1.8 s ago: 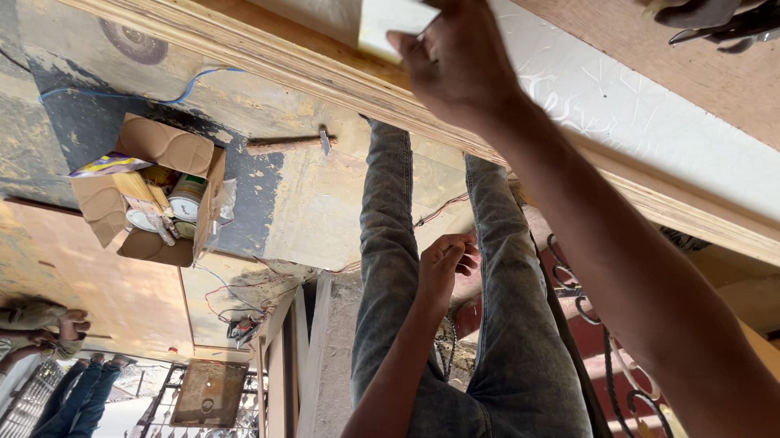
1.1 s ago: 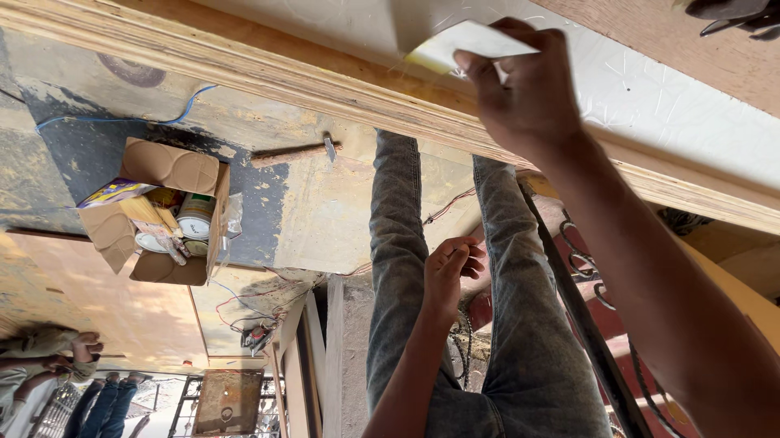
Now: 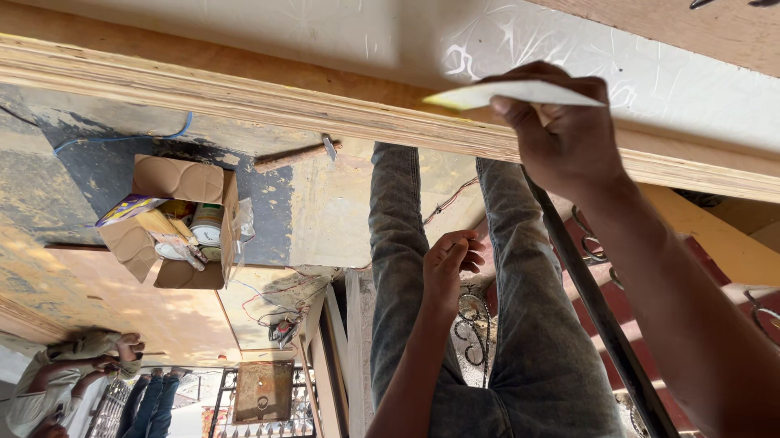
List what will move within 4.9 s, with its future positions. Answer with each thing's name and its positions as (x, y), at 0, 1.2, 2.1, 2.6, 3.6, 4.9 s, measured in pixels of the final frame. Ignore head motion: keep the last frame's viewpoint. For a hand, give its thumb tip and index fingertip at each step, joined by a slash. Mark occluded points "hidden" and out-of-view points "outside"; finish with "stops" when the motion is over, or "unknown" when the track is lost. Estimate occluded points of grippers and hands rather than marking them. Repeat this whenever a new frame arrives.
white laminate glue spreader strip: (514, 94) (499, 105) (469, 56) (545, 108) (535, 84) (535, 61)
right hand: (496, 93)/(481, 98) (486, 106)/(473, 110) (460, 73)/(449, 82) (538, 106)/(519, 107) (536, 84)/(513, 90) (520, 77)/(508, 79)

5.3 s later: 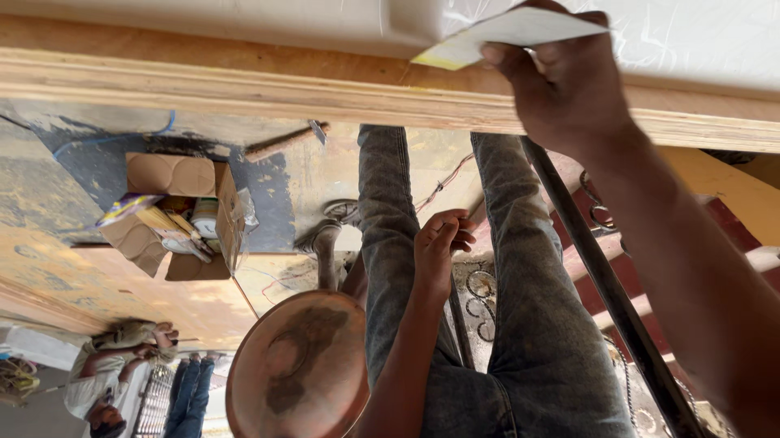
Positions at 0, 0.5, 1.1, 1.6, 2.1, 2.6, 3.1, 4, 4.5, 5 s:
white laminate glue spreader strip: (509, 33) (485, 48) (566, 85) (613, 137) (581, 167) (551, 180) (775, 66) (290, 7) (280, 0) outside
left hand: (453, 218)/(465, 214) (452, 220)/(463, 216) (459, 218)/(469, 215) (566, 171)/(566, 140) (551, 180)/(558, 173) (554, 199)/(552, 203) (449, 197)/(453, 185) (546, 100)/(526, 109) (587, 87)/(562, 94) (598, 79)/(569, 84)
right hand: (496, 41)/(490, 50) (477, 52)/(459, 59) (532, 97)/(524, 95) (598, 146)/(609, 123) (598, 202)/(590, 176) (589, 208)/(564, 184) (753, 97)/(730, 81) outside unknown

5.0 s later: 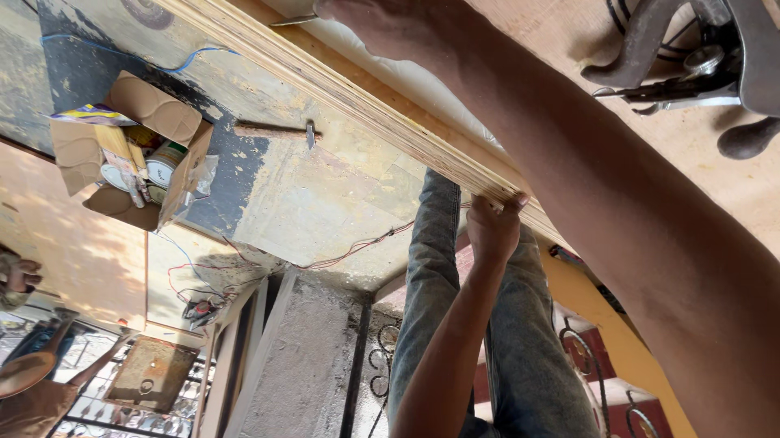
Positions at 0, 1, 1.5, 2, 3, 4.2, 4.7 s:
white laminate glue spreader strip: (300, 19) (484, 134) (321, 42) (354, 71) (443, 121) (446, 153) (449, 148)
metal hand plane: (719, 71) (719, 71) (719, 71) hidden hidden (668, 89) (742, 47)
left hand: (525, 195)/(506, 189) (514, 198)/(493, 188) (516, 198)/(494, 189) (518, 198)/(499, 190) (501, 194)/(489, 194) (639, 66)/(649, 62) (648, 73)/(633, 46)
right hand: (334, 17)/(319, 3) (542, 145)/(507, 125) (402, 67)/(360, 41) (435, 84)/(398, 69) (498, 129)/(489, 117) (489, 163)/(482, 146) (477, 156)/(472, 147)

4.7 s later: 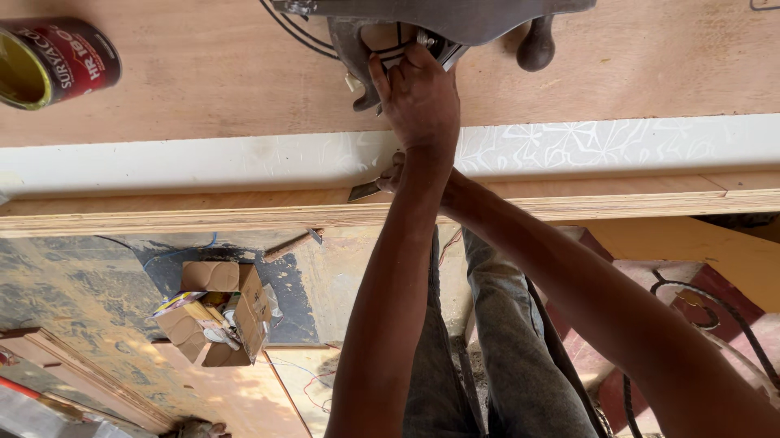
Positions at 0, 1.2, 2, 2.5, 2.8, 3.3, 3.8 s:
white laminate glue spreader strip: (368, 189) (379, 181) (375, 183) (384, 184) (394, 152) (393, 175) (344, 171)
metal hand plane: (445, 27) outside hidden hidden hidden hidden hidden
left hand: (450, 59)/(413, 57) outside outside unknown
right hand: (394, 182)/(386, 178) (387, 190)/(387, 192) (389, 184)/(384, 186) (424, 186)/(389, 180) (437, 160)/(401, 151) (435, 171)/(406, 172) (379, 150)/(356, 156)

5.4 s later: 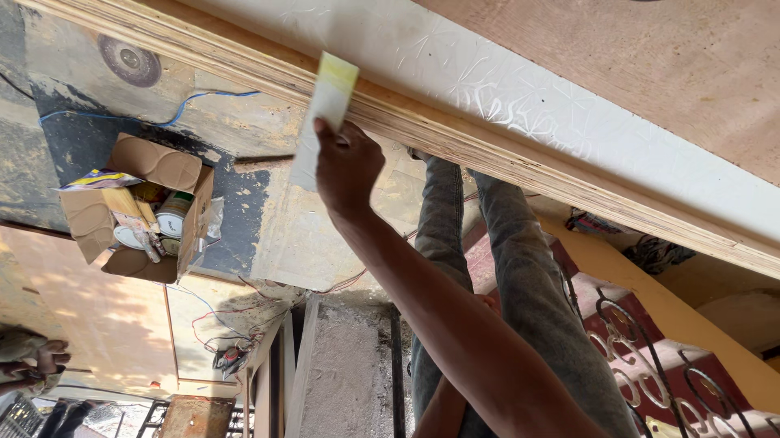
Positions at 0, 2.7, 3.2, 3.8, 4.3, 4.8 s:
white laminate glue spreader strip: (323, 120) hidden hidden outside (530, 120) (517, 145)
left hand: (493, 297)/(500, 303) (492, 290)/(504, 290) (494, 289)/(506, 289) (491, 286)/(503, 286) (497, 296)/(506, 300) (499, 297)/(507, 300)

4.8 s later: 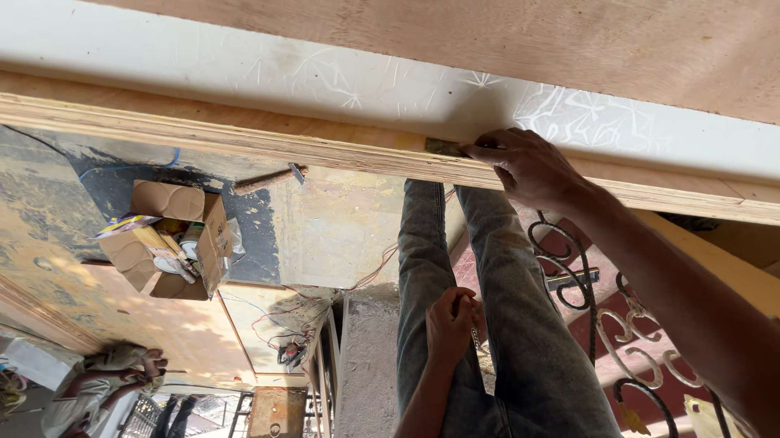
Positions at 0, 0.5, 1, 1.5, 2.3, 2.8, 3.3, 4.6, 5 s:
white laminate glue spreader strip: (451, 148) (507, 131) (508, 150) (536, 145) (516, 104) (437, 118) (409, 105) (426, 113) (377, 112)
left hand: (465, 295)/(474, 296) (459, 297)/(468, 298) (455, 297)/(465, 297) (458, 297)/(466, 297) (456, 295)/(467, 296) (455, 293)/(466, 294) (453, 294)/(463, 295) (447, 295)/(457, 295) (445, 292)/(456, 292)
right hand: (498, 165)/(464, 149) (540, 145)/(520, 128) (511, 145)/(528, 157) (555, 146)/(532, 125) (527, 109)/(520, 75) (464, 123)/(435, 115) (430, 112)/(402, 104) (449, 113)/(418, 113) (412, 115)/(389, 104)

